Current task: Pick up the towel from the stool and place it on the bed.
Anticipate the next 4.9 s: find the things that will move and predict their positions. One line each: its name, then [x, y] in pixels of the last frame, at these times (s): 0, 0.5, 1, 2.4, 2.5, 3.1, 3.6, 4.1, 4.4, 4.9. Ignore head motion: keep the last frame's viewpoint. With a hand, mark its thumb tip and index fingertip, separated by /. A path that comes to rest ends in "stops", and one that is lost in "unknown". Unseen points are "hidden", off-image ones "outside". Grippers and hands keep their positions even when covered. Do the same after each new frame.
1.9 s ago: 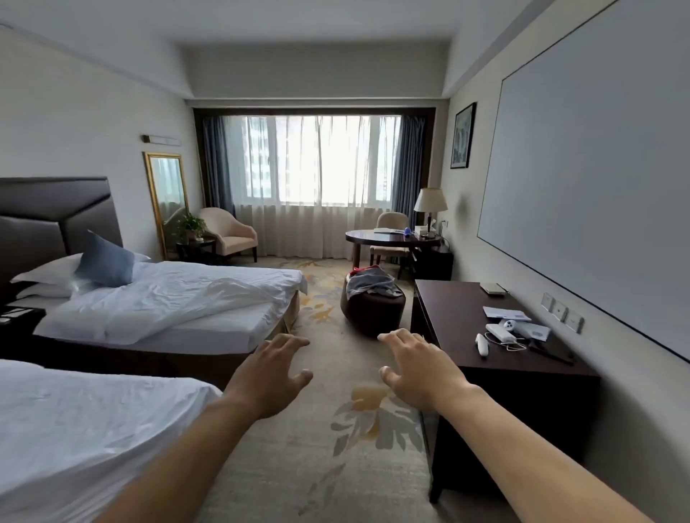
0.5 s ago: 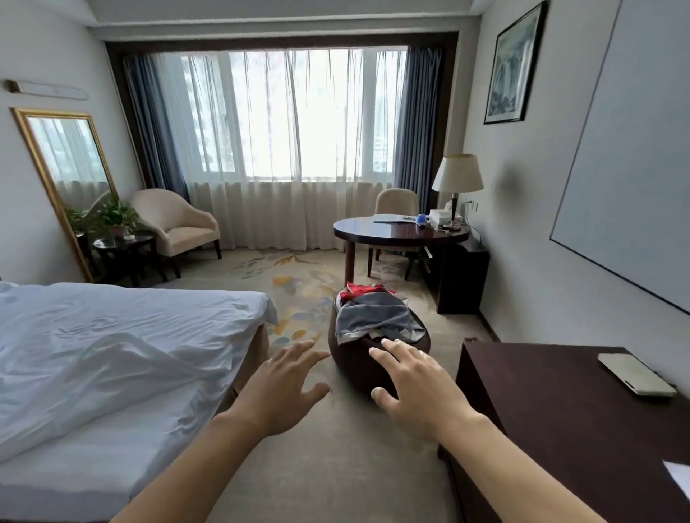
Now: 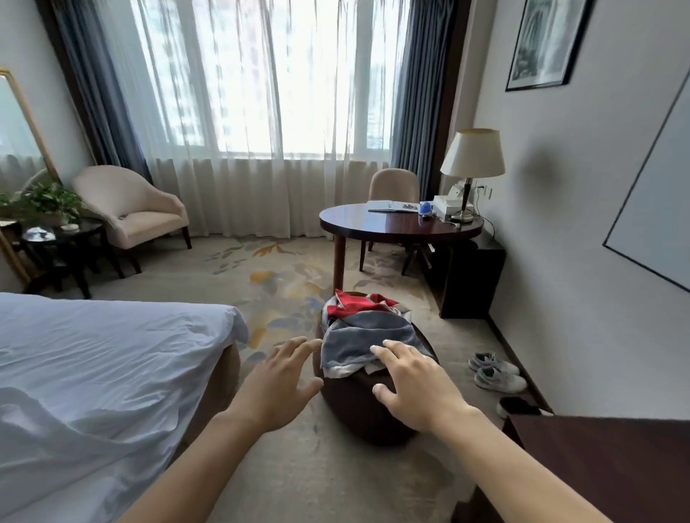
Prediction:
blue-grey and red towel: [363, 332] [363, 332] [364, 330] [349, 298] [334, 291] [221, 267] [127, 275] [119, 353] [130, 372] [138, 362]
left hand: [322, 369]/[320, 331] [343, 282]/[343, 267] [353, 295]/[355, 284] [344, 262]/[343, 256] [331, 252]/[330, 246] [211, 214]/[208, 214] [107, 221]/[107, 220] [102, 318]/[93, 316] [118, 348]/[109, 343] [116, 296]/[109, 292]
right hand: [372, 373]/[373, 334] [377, 285]/[380, 271] [387, 301]/[397, 296] [341, 253]/[337, 254] [328, 245]/[323, 246] [209, 211]/[203, 210] [103, 218]/[96, 218] [100, 308]/[93, 311] [117, 339]/[114, 341] [127, 294]/[127, 291]

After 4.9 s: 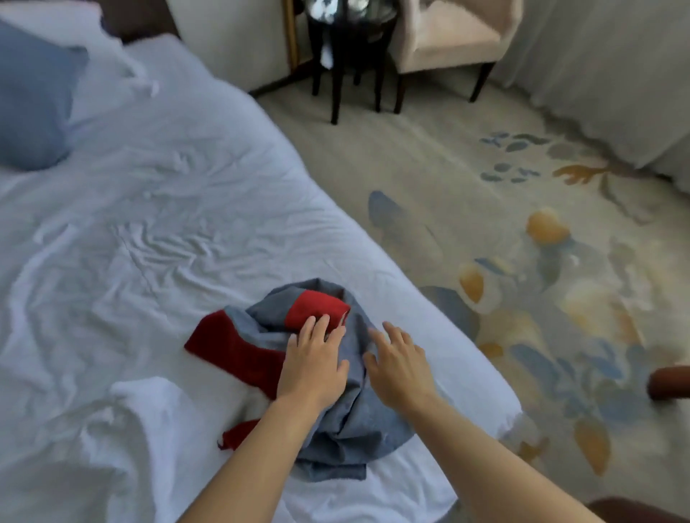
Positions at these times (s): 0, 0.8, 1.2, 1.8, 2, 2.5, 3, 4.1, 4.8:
left hand: [347, 353]/[342, 318] outside outside outside outside outside outside unknown
right hand: [369, 350]/[372, 324] outside outside outside outside outside outside unknown

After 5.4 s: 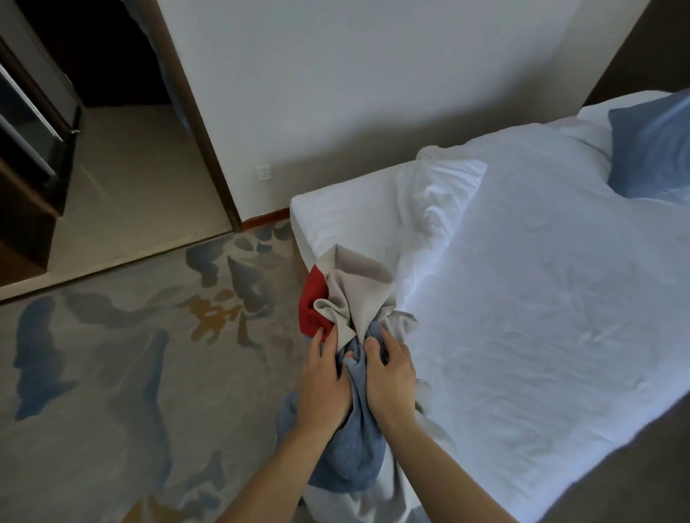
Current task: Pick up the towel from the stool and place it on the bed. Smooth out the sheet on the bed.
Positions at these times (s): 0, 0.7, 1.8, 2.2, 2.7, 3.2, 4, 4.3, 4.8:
blue-grey and red towel with beige backing: [356, 383] [459, 269] [497, 308] [494, 274] stops
white bed sheet (duvet): [539, 297] [539, 297] [539, 297] [539, 297] [539, 297] [539, 297] [539, 297] [492, 254] [459, 239]
left hand: [350, 350]/[338, 317] [488, 227]/[490, 210] [501, 266]/[510, 256] [395, 167]/[396, 160] [254, 119]/[250, 109] [325, 121]/[325, 115] [419, 174]/[418, 164] [409, 176]/[414, 172] [349, 168]/[349, 169]
right hand: [373, 338]/[382, 321] [507, 228]/[515, 228] [513, 271]/[533, 276] [402, 167]/[421, 158] [268, 121]/[281, 108] [343, 128]/[357, 122] [410, 185]/[429, 175] [405, 186]/[413, 181] [356, 177]/[354, 178]

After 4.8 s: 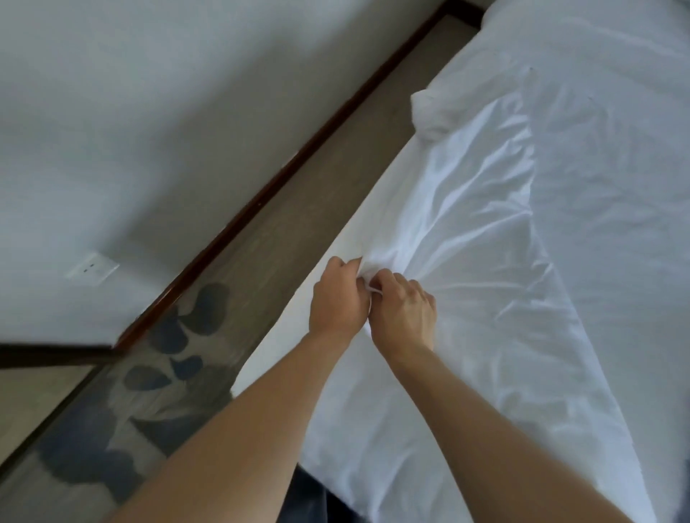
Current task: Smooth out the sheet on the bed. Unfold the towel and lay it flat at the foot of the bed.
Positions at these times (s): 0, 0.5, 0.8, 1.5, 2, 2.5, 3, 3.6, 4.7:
white bed sheet (duvet): [550, 270] [423, 307] [433, 326] [484, 331] [533, 209] stops
left hand: [356, 275]/[361, 284] [200, 377]/[204, 372] [197, 392]/[206, 385] [262, 373]/[262, 346] [597, 415]/[602, 388] outside outside [548, 275]/[542, 263] outside/[666, 298]
right hand: [384, 291]/[377, 293] [215, 400]/[211, 401] [209, 409]/[209, 410] [236, 417]/[255, 356] [641, 447]/[686, 423] outside outside [590, 321]/[592, 328] [654, 301]/[658, 264]

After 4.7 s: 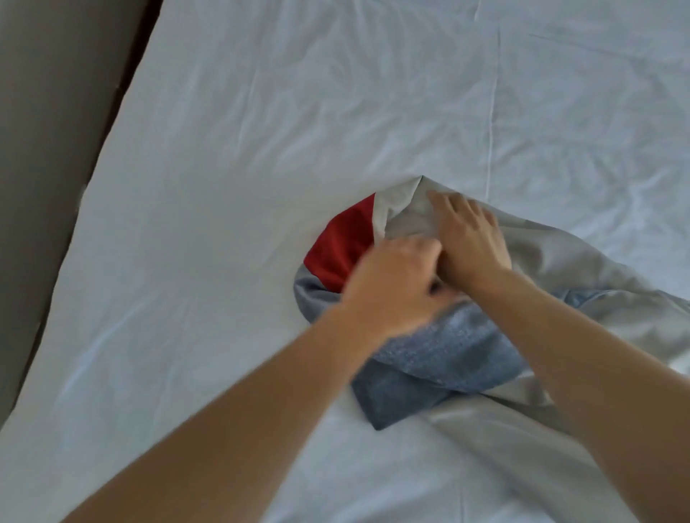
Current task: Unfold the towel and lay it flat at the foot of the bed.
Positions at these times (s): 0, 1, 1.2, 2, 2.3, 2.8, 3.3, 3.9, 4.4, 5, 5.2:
blue-grey and red towel with beige backing: [485, 329] [483, 342] [484, 345] [397, 319] [344, 306] [244, 322] [286, 299] [207, 314] [251, 293] [222, 293] [229, 298]
left hand: [464, 294]/[438, 257] [380, 303]/[377, 292] [262, 286]/[267, 285] [241, 268]/[234, 259] [107, 272]/[116, 270] [55, 307]/[57, 259] [162, 236]/[167, 227] [2, 235]/outside [66, 212]/[74, 210] [98, 379]/[92, 377] [126, 395]/[113, 373]
right hand: [446, 248]/[439, 199] [416, 297]/[412, 280] [424, 300]/[429, 257] [356, 282]/[377, 233] [291, 271]/[292, 247] [191, 237]/[200, 212] [244, 238]/[253, 209] [134, 254]/[153, 229] [219, 213]/[223, 204] [146, 387]/[159, 360] [169, 354]/[173, 359]

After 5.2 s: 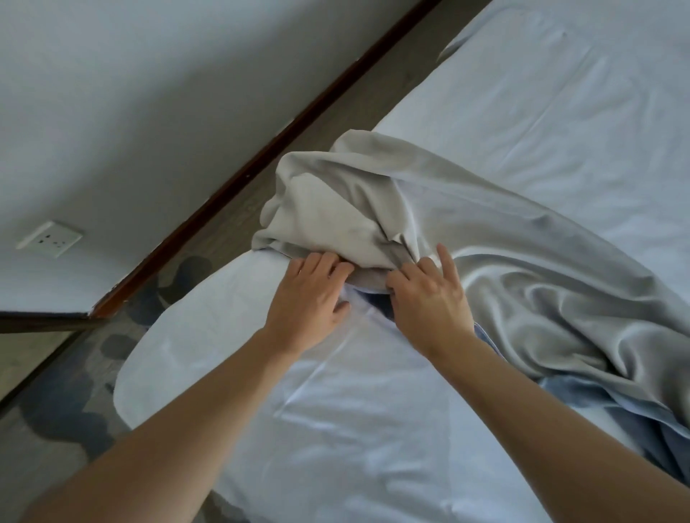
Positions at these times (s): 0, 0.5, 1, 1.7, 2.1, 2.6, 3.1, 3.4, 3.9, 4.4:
blue-grey and red towel with beige backing: [485, 275] [531, 274] [521, 271] [549, 294] [518, 245] [522, 206] [518, 210] [496, 225] [576, 336] [628, 387]
left hand: [341, 298]/[344, 276] [391, 205]/[379, 197] [347, 223]/[339, 227] [376, 188]/[359, 196] [414, 147]/[400, 149] [448, 133]/[446, 112] [351, 194]/[358, 192] [287, 235]/[289, 234] [408, 290]/[421, 273] [653, 424]/[666, 389]
right hand: [407, 288]/[407, 293] [516, 234]/[505, 227] [466, 285]/[467, 262] [552, 266]/[542, 257] [557, 217]/[548, 215] [537, 187]/[538, 159] [434, 238]/[435, 228] [394, 269]/[392, 269] [515, 343]/[518, 321] [680, 499]/outside

